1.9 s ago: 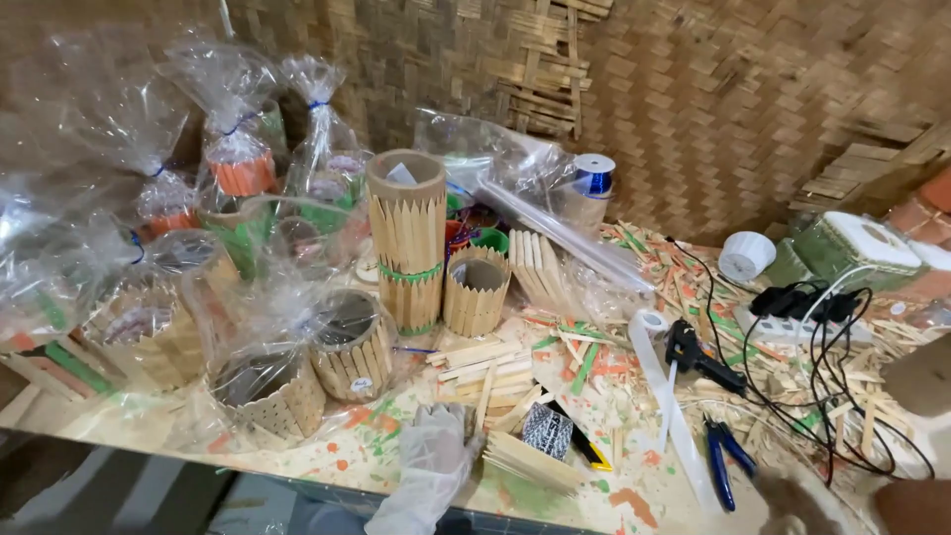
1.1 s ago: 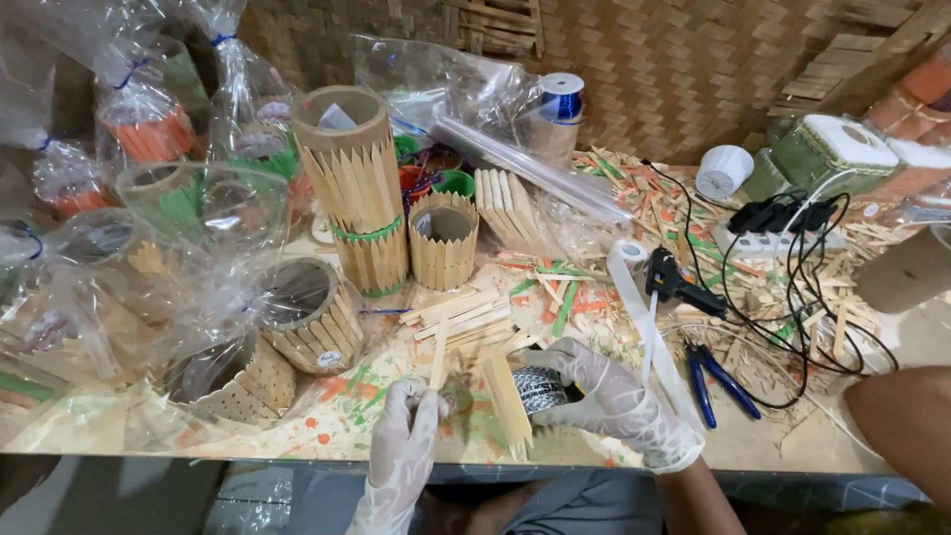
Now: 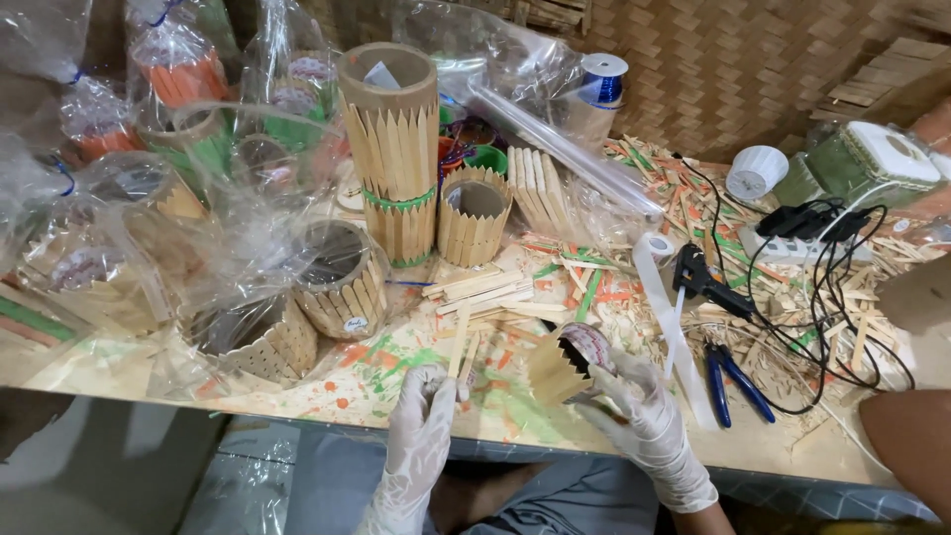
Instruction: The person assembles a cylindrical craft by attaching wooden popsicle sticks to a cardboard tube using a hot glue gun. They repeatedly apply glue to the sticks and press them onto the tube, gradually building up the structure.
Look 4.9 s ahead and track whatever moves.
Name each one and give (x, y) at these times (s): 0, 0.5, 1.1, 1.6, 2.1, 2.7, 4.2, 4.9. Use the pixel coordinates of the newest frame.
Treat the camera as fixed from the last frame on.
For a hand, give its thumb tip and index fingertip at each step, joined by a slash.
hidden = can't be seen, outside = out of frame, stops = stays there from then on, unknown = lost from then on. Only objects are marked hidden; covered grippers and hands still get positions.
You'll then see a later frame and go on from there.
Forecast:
patterned cardboard tube partly covered with sticks: (569, 363) (569, 362) (528, 382) (520, 378) (533, 382) (520, 392) stops
black hot glue gun: (704, 281) (704, 281) (704, 281) (704, 281) (704, 281) (704, 281) (756, 406) (718, 392)
pointed wooden popsicle stick: (459, 345) (457, 348) (458, 356) (493, 354) (526, 371) (548, 369) (641, 401) (667, 348)
left hand: (451, 389)/(452, 376) (448, 393)/(447, 382) (445, 403)/(445, 392) (472, 409)/(475, 385) (496, 416)/(502, 399) (517, 413)/(523, 397) (611, 444)/(609, 432) (645, 387)/(648, 380)
right hand: (581, 412)/(593, 371) (580, 412)/(591, 368) (559, 398)/(545, 365) (569, 383)/(555, 365) (552, 415)/(551, 354) (728, 318)/(738, 266) (735, 384)/(751, 364) (725, 394)/(724, 370)

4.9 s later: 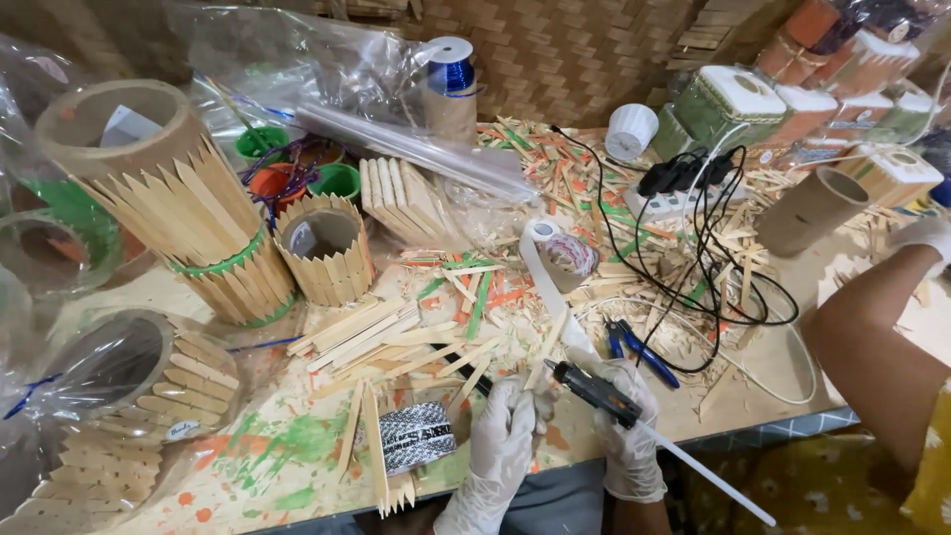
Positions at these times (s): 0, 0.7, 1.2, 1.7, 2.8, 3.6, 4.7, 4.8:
patterned cardboard tube partly covered with sticks: (407, 440) (407, 440) (407, 440) (407, 440) (407, 440) (452, 440) (465, 454) (466, 454)
black hot glue gun: (597, 394) (590, 393) (608, 378) (555, 367) (521, 376) stops
pointed wooden popsicle stick: (545, 352) (540, 349) (556, 360) (532, 404) outside (468, 481) (455, 481) (455, 482)
left hand: (531, 401)/(531, 393) (528, 400)/(526, 382) (530, 404)/(535, 392) (511, 462)/(508, 449) unknown
right hand: (600, 400)/(597, 371) (583, 402)/(587, 384) (605, 377)/(599, 373) (582, 367)/(574, 332) (493, 502)/(488, 498) (487, 421)/(485, 396) (479, 432)/(479, 408) (479, 433)/(479, 408)

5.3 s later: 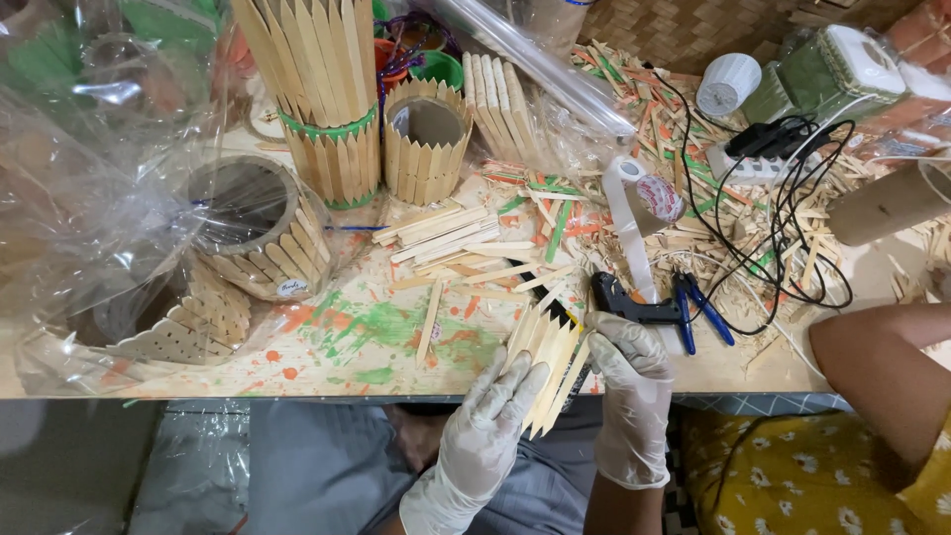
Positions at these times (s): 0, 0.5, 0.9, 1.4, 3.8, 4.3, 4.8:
patterned cardboard tube partly covered with sticks: (545, 369) (544, 370) (542, 369) (542, 369) (472, 331) stops
pointed wooden popsicle stick: (428, 321) (428, 321) (428, 321) (428, 321) (428, 321) (408, 315) (385, 309)
left hand: (526, 404)/(543, 370) (526, 407)/(542, 372) (525, 408)/(543, 374) (526, 409)/(543, 373) (429, 371)/(424, 338) (421, 349)/(396, 339) (386, 345)/(372, 341)

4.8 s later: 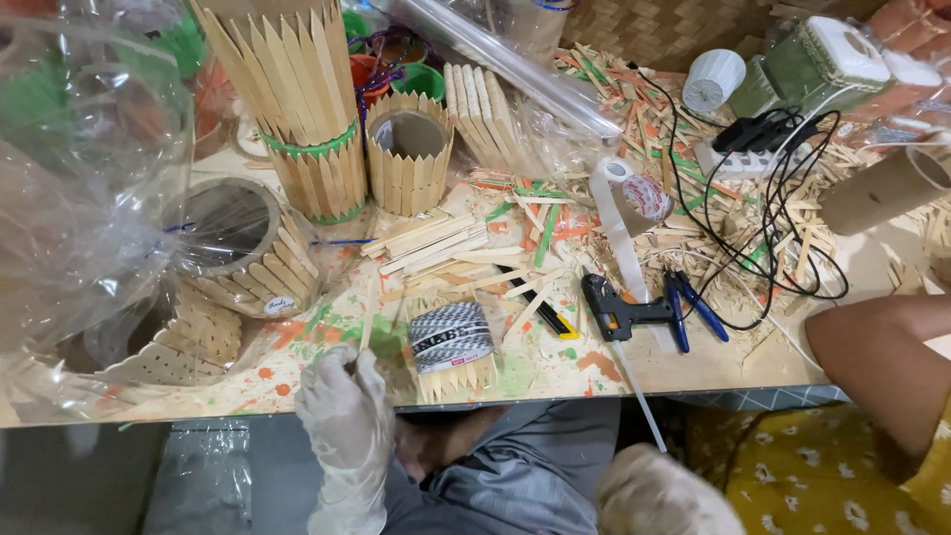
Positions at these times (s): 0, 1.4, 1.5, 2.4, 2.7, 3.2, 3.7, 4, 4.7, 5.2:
black hot glue gun: (617, 309) (661, 321) (659, 321) (667, 312) (670, 311) (666, 330) (658, 331) (655, 313) (618, 336) (618, 336)
pointed wooden popsicle stick: (367, 320) (596, 296) (595, 296) (601, 298) (601, 298) (603, 300) (602, 303) (596, 309) (597, 360) (640, 448)
left hand: (364, 356)/(350, 352) (578, 338)/(579, 323) (578, 339)/(578, 322) (584, 340)/(586, 325) (584, 343)/(589, 328) (578, 338)/(587, 334) (574, 337)/(585, 338) (570, 350)/(577, 343) (544, 390)/(560, 385) (477, 490)/(453, 440)

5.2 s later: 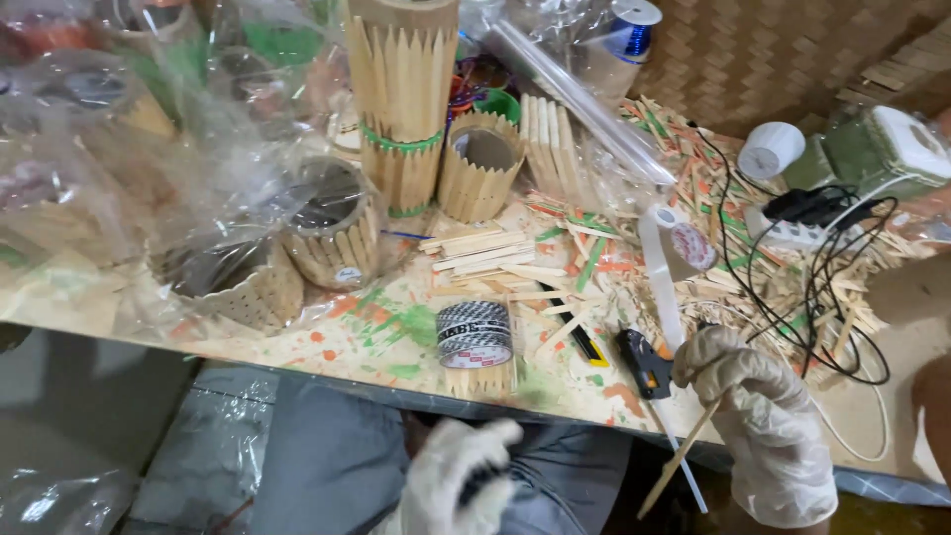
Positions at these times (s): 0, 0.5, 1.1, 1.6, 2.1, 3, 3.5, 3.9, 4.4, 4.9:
patterned cardboard tube partly covered with sticks: (475, 342) (522, 336) (553, 354) (553, 366) (555, 369) (555, 370) (556, 367) (556, 366) stops
pointed wooden popsicle stick: (679, 458) (565, 436) (584, 391) (563, 380) (565, 381) (566, 382) (565, 382) (565, 381) (562, 375) hidden
left hand: (514, 478)/(503, 426) (522, 398)/(506, 336) (524, 384)/(530, 335) (525, 388)/(545, 348) (531, 391)/(551, 354) (527, 395)/(550, 357) (527, 398)/(552, 356) (529, 395)/(553, 358) (524, 391)/(546, 350) (524, 392)/(545, 349)
right hand: (727, 397)/(699, 400) (571, 386)/(555, 383) (618, 330)/(610, 331) (592, 334)/(587, 333) (592, 339)/(588, 336) (592, 344)/(587, 338) (592, 345)/(587, 336) (592, 343)/(587, 336) (577, 391)/(609, 309) (543, 420)/(573, 326)

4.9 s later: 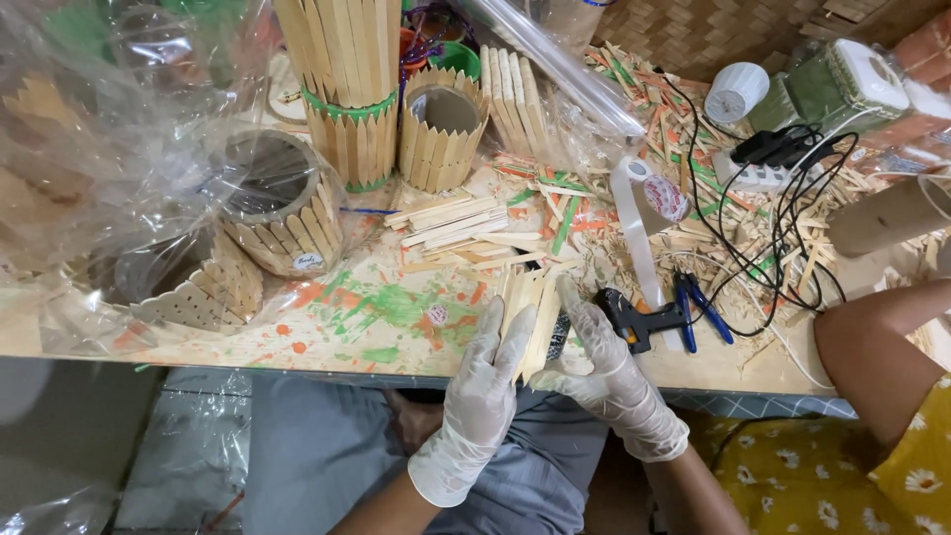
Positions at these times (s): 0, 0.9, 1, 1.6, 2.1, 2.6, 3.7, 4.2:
patterned cardboard tube partly covered with sticks: (535, 324) (511, 306) (506, 309) (492, 314) stops
black hot glue gun: (632, 320) (632, 320) (632, 320) (632, 320) (632, 320) (632, 320) (809, 309) (786, 304)
pointed wooden popsicle stick: hidden hidden hidden hidden (418, 258) (414, 269) (648, 295) (653, 297)
left hand: (510, 361)/(529, 316) (487, 351)/(482, 287) (478, 355)/(474, 287) (458, 372)/(459, 299) (400, 274)/(400, 251) (375, 288)/(383, 264) (634, 341)/(638, 338) (636, 342)/(636, 337)
right hand: (532, 389)/(556, 289) (545, 358)/(548, 288) (539, 358)/(544, 292) (529, 367)/(534, 292) (631, 390)/(647, 311) (707, 362)/(704, 319) (716, 341)/(706, 315) (706, 349)/(695, 328)

